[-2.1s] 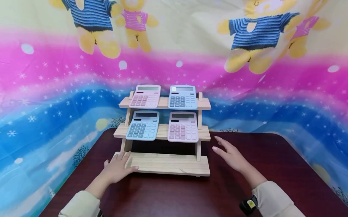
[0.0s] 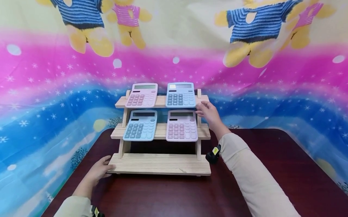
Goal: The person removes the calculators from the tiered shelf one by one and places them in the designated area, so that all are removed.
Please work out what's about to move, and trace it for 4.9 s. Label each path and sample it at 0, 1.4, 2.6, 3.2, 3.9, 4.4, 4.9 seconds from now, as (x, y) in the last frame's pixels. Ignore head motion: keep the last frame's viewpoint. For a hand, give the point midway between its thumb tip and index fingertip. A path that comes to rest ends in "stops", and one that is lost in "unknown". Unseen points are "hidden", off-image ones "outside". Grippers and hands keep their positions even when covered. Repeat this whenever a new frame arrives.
light blue calculator: (181, 95) (180, 95) (185, 95) (197, 96) (212, 101) (224, 107) (234, 114)
right hand: (202, 102) (196, 101) (203, 103) (216, 104) (233, 111) (244, 119) (255, 127)

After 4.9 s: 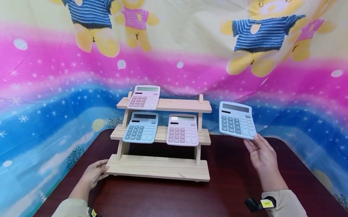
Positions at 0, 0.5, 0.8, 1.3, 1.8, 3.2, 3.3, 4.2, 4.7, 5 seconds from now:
light blue calculator: (237, 120) (237, 128) (236, 134) (234, 141) (230, 145) (226, 151) (226, 150) (227, 154) stops
right hand: (256, 134) (256, 142) (256, 148) (251, 151) (248, 154) (245, 160) (245, 160) (246, 167) stops

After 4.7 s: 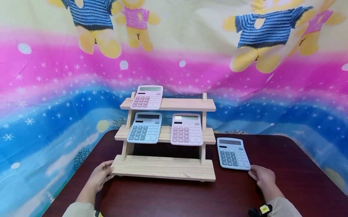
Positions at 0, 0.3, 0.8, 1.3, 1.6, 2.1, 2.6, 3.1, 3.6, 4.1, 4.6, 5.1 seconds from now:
right hand: (254, 168) (255, 166) (255, 156) (245, 147) (234, 144) (220, 133) (208, 125) (199, 121) (191, 115) (184, 111) (176, 108) (168, 108)

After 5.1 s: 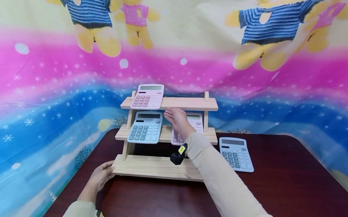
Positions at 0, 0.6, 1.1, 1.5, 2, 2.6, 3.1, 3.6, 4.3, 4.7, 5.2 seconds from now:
pink calculator: (148, 96) (148, 96) (148, 96) (148, 97) (149, 99) (156, 101) (164, 104) (172, 107) (190, 112) (201, 112) (220, 116)
right hand: (169, 107) (163, 107) (159, 106) (157, 106) (161, 108) (169, 111) (179, 114) (189, 119) (209, 125) (221, 127) (241, 132)

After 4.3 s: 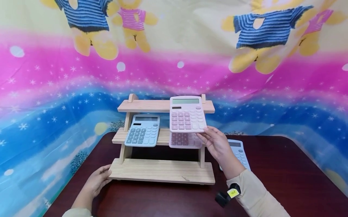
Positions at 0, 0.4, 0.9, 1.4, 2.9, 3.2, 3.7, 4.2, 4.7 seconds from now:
pink calculator: (188, 114) (198, 114) (217, 118) (231, 123) hidden (258, 148) (262, 152) (266, 154) (266, 156)
right hand: (206, 127) (218, 129) (237, 134) (252, 140) unknown

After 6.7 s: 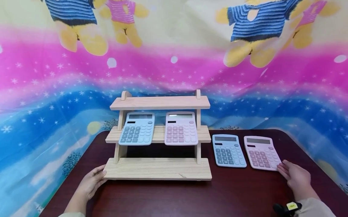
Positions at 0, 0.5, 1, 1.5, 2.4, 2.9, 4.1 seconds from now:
right hand: (286, 159) (272, 151) (248, 144) (232, 143) (210, 142) (202, 142) (198, 141)

